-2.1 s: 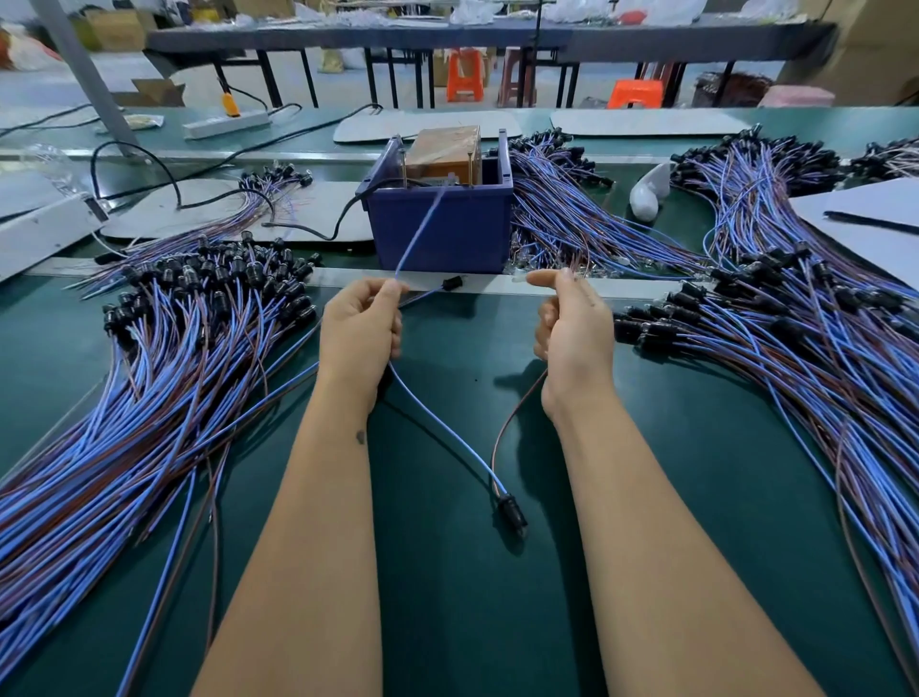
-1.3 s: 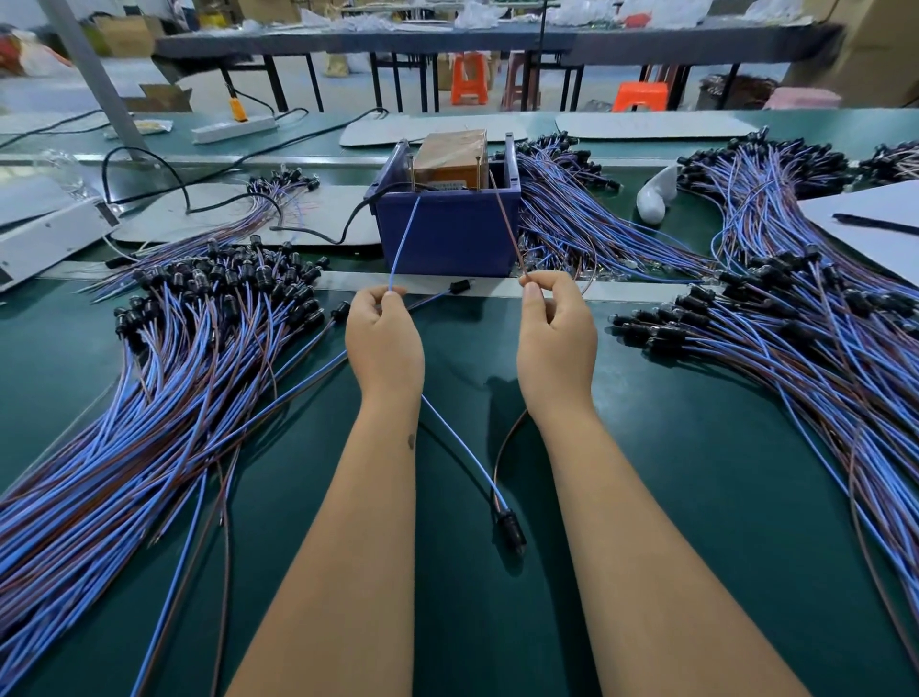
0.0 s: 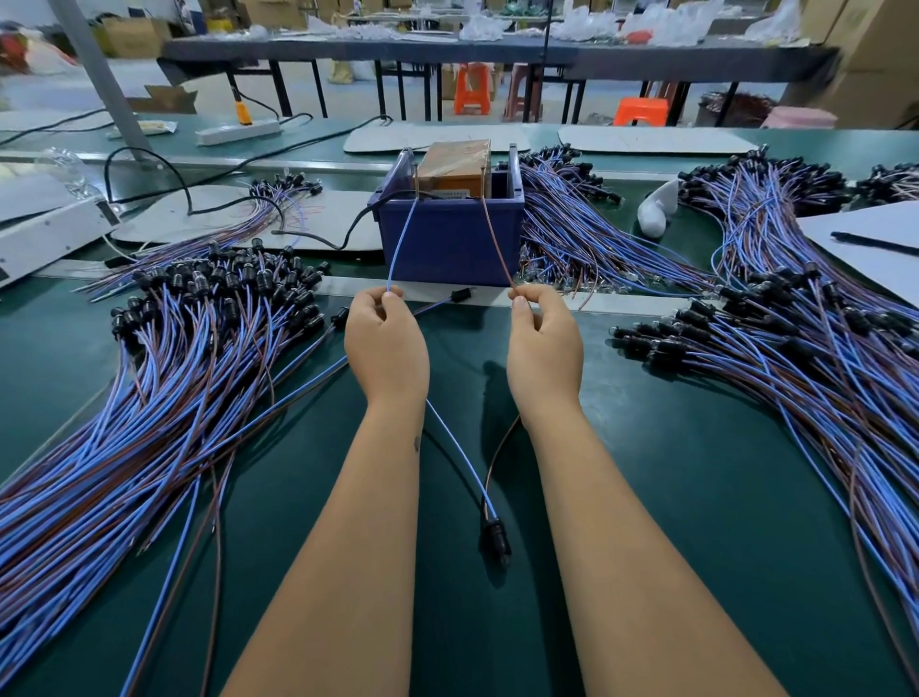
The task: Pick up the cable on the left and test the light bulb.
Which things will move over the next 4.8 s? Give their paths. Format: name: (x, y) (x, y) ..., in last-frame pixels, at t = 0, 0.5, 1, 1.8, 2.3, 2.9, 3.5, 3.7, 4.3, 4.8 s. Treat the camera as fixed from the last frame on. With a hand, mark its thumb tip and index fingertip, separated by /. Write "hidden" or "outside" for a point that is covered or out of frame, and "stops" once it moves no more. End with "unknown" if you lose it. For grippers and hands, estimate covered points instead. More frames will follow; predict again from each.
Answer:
blue and brown cable with bulb: (437, 414) (432, 411) (432, 411) (434, 413) (435, 416) (434, 417) (435, 416) (435, 416) (416, 411) (405, 405)
left hand: (382, 298)/(403, 291) (370, 284)/(388, 278) (378, 291)/(396, 284) (407, 281)/(413, 270) (416, 289)/(430, 282) (421, 294)/(441, 288) (422, 286)/(431, 278) (426, 286)/(436, 278) (382, 285)/(401, 275) (358, 282)/(383, 285)

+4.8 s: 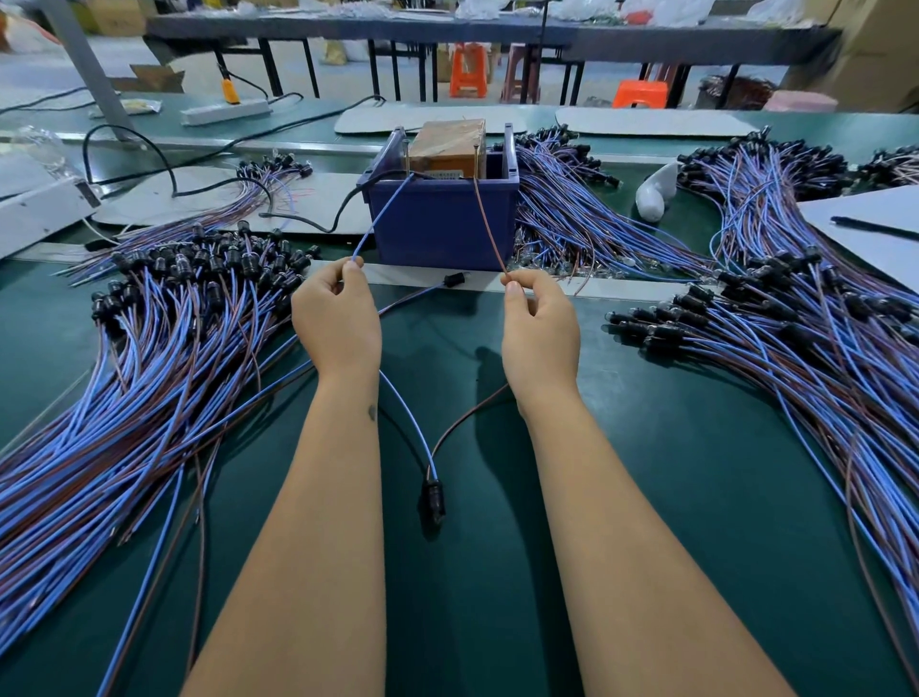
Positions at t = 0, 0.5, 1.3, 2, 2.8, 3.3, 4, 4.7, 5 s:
blue and brown cable with bulb: (396, 392) (391, 387) (360, 370) (503, 313) (496, 315) (672, 391) hidden hidden hidden
blue and brown cable with bulb: (304, 368) (304, 368) (304, 368) (304, 368) (304, 368) (304, 368) (304, 368) (306, 382) (385, 293)
left hand: (348, 265)/(373, 268) (338, 265)/(355, 253) (319, 251)/(341, 259) (492, 307)/(507, 289) (432, 269)/(443, 259) (632, 418)/(659, 412) (596, 378)/(653, 373) (368, 336)/(376, 320) (381, 305)/(409, 290)
right hand: (517, 285)/(500, 279) (519, 286)/(501, 282) (514, 284)/(498, 279) (498, 301)/(494, 295) (483, 344)/(478, 358) (681, 299)/(673, 277) (677, 330)/(680, 299) (529, 344)/(512, 345) (578, 328)/(557, 320)

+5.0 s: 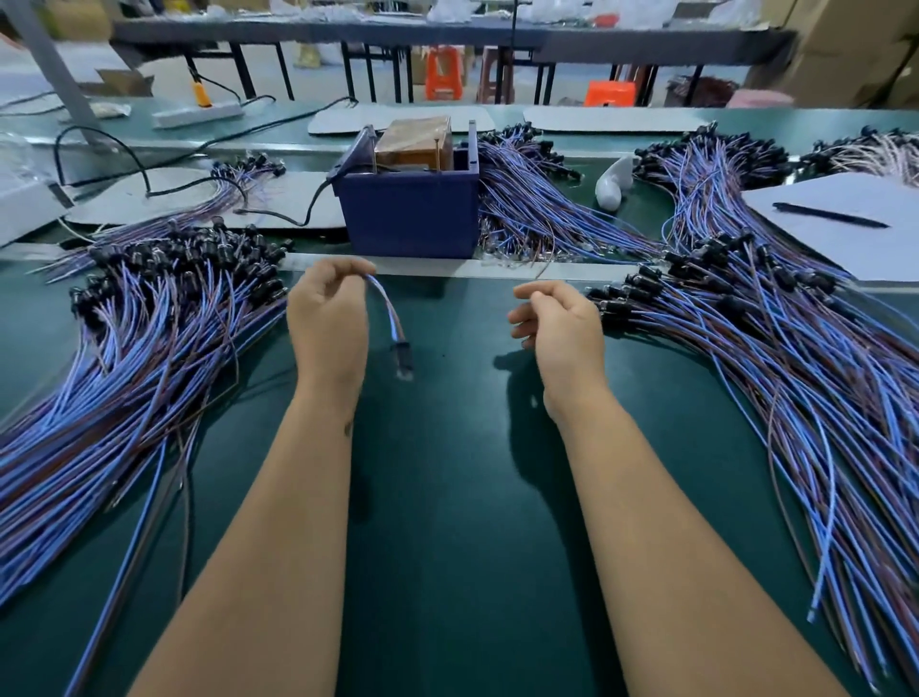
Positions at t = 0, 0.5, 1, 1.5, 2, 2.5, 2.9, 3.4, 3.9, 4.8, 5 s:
blue and brown cable with bulb: (352, 270) (511, 332) (496, 302) (421, 393) (409, 384) (408, 380) (405, 382) (406, 384) (399, 385) (399, 391) (401, 393)
left hand: (352, 287)/(377, 272) (505, 316)/(491, 358) (483, 302)/(506, 297) (395, 277)/(421, 283) (366, 293)/(391, 282) (363, 305)/(384, 287) (359, 307)/(383, 288) (360, 304)/(381, 288) (344, 303)/(358, 283) (359, 301)/(375, 296) (362, 300)/(374, 297)
right hand: (535, 304)/(514, 297) (493, 292)/(471, 312) (499, 304)/(497, 312) (513, 283)/(498, 287) (517, 293)/(495, 274) (509, 292)/(490, 268) (500, 295)/(480, 269) (498, 296)/(478, 269) (496, 295)/(472, 271) stops

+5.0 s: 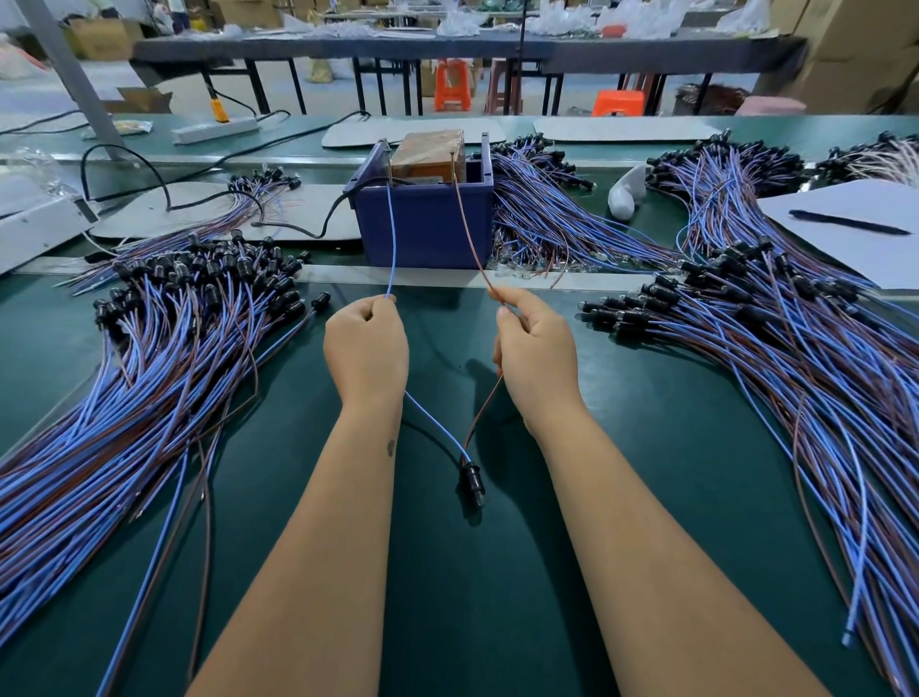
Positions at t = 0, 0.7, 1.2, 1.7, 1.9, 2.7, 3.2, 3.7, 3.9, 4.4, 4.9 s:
blue and brown cable with bulb: (419, 405) (420, 406) (420, 404) (441, 356) (441, 332) (576, 355) (805, 394) hidden hidden hidden hidden
blue and brown cable with bulb: (241, 375) (241, 375) (241, 375) (241, 375) (241, 375) (241, 375) (241, 375) (241, 375) (241, 383) (288, 411) (480, 339)
left hand: (378, 311)/(391, 308) (379, 315)/(398, 315) (380, 310)/(411, 297) (460, 299)/(476, 307) (430, 277)/(437, 278) (541, 335)/(557, 338) (684, 437)/(717, 433) (427, 330)/(434, 306) (343, 343)/(326, 314) (354, 326)/(362, 311) (494, 297)/(497, 346)
right hand: (507, 311)/(485, 284) (500, 310)/(476, 284) (503, 309)/(480, 284) (449, 330)/(450, 351) (437, 355)/(451, 372) (617, 298)/(616, 281) (793, 330)/(757, 316) (504, 336)/(483, 334) (513, 335)/(498, 340) (502, 330)/(487, 341) (509, 301)/(478, 313)

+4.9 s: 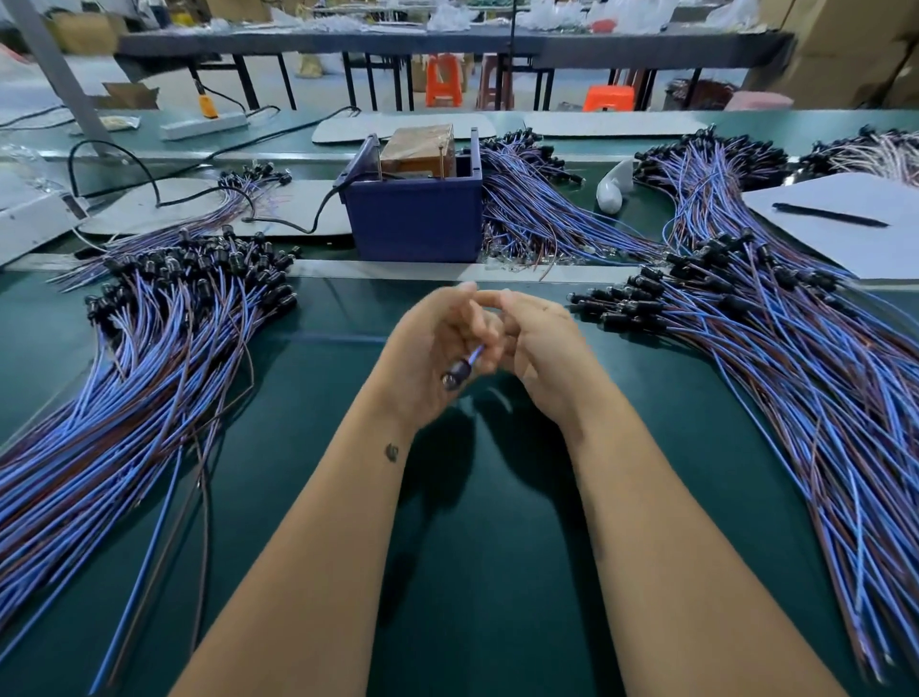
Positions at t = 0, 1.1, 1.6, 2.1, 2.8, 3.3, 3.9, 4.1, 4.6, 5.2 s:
blue and brown cable with bulb: (467, 328) (452, 349) (450, 347) (428, 384) (413, 391) (415, 391) (418, 385) (427, 376) (437, 347) (447, 275)
left hand: (482, 288)/(484, 335) (449, 309)/(456, 292) (452, 305)/(463, 285) (387, 295)/(402, 284) (369, 294)/(385, 276) (375, 292)/(388, 273) (381, 292)/(398, 279) (429, 294)/(449, 293) (434, 285)/(441, 294) (415, 269)/(441, 278)
right hand: (497, 294)/(468, 305) (460, 310)/(462, 320) (465, 315)/(467, 321) (498, 298)/(494, 301) (490, 299)/(483, 302) (499, 294)/(490, 294) (496, 295)/(487, 296) (462, 303)/(456, 307) (431, 319)/(433, 332) (539, 271)/(523, 284)

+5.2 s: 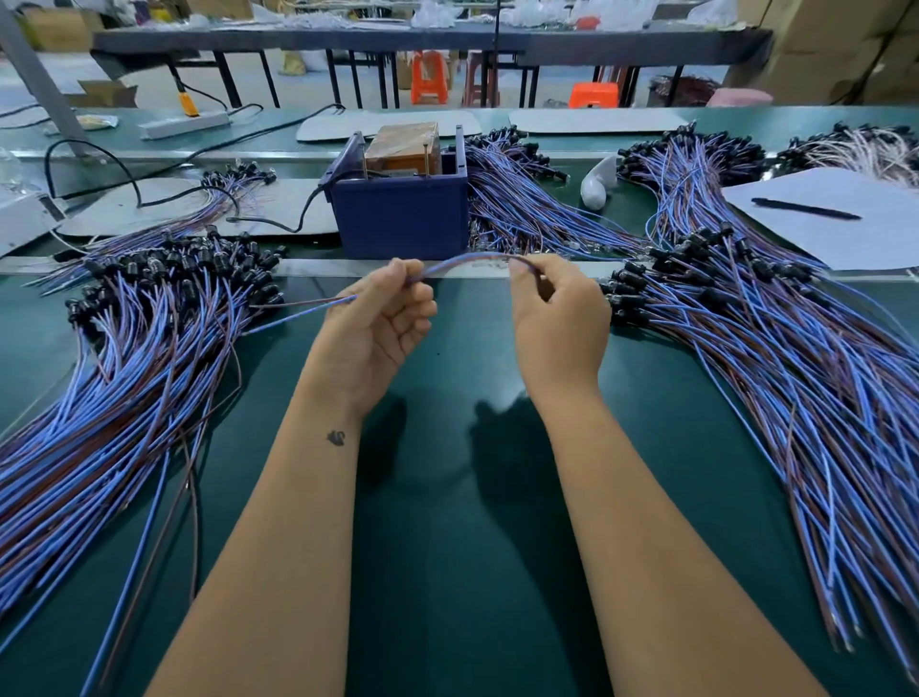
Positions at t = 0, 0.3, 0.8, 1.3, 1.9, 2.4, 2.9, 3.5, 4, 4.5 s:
blue and brown cable with bulb: (431, 270) (577, 359) (776, 406) hidden hidden hidden hidden hidden hidden hidden
bunch of blue and brown bulb cables: (124, 398) (124, 398) (124, 398) (124, 398) (122, 413) (144, 408) (157, 402) stops
blue and brown cable with bulb: hidden hidden hidden hidden hidden hidden (319, 346) (456, 325) (473, 300) (456, 309)
left hand: (401, 266)/(427, 275) (556, 352)/(558, 364) (749, 454)/(793, 425) (515, 344)/(524, 334) (287, 335)/(224, 312) (305, 302)/(274, 290) (417, 283)/(430, 262) (516, 334)/(529, 311) (474, 344)/(481, 325) (448, 291)/(465, 286)
right hand: (524, 266)/(509, 280) (633, 291)/(607, 270) (755, 307)/(714, 294) (548, 311)/(534, 299) (451, 325)/(434, 333) (440, 332)/(421, 338) (454, 318)/(433, 324) (509, 290)/(487, 292) (492, 292)/(478, 274) (471, 302)/(455, 290)

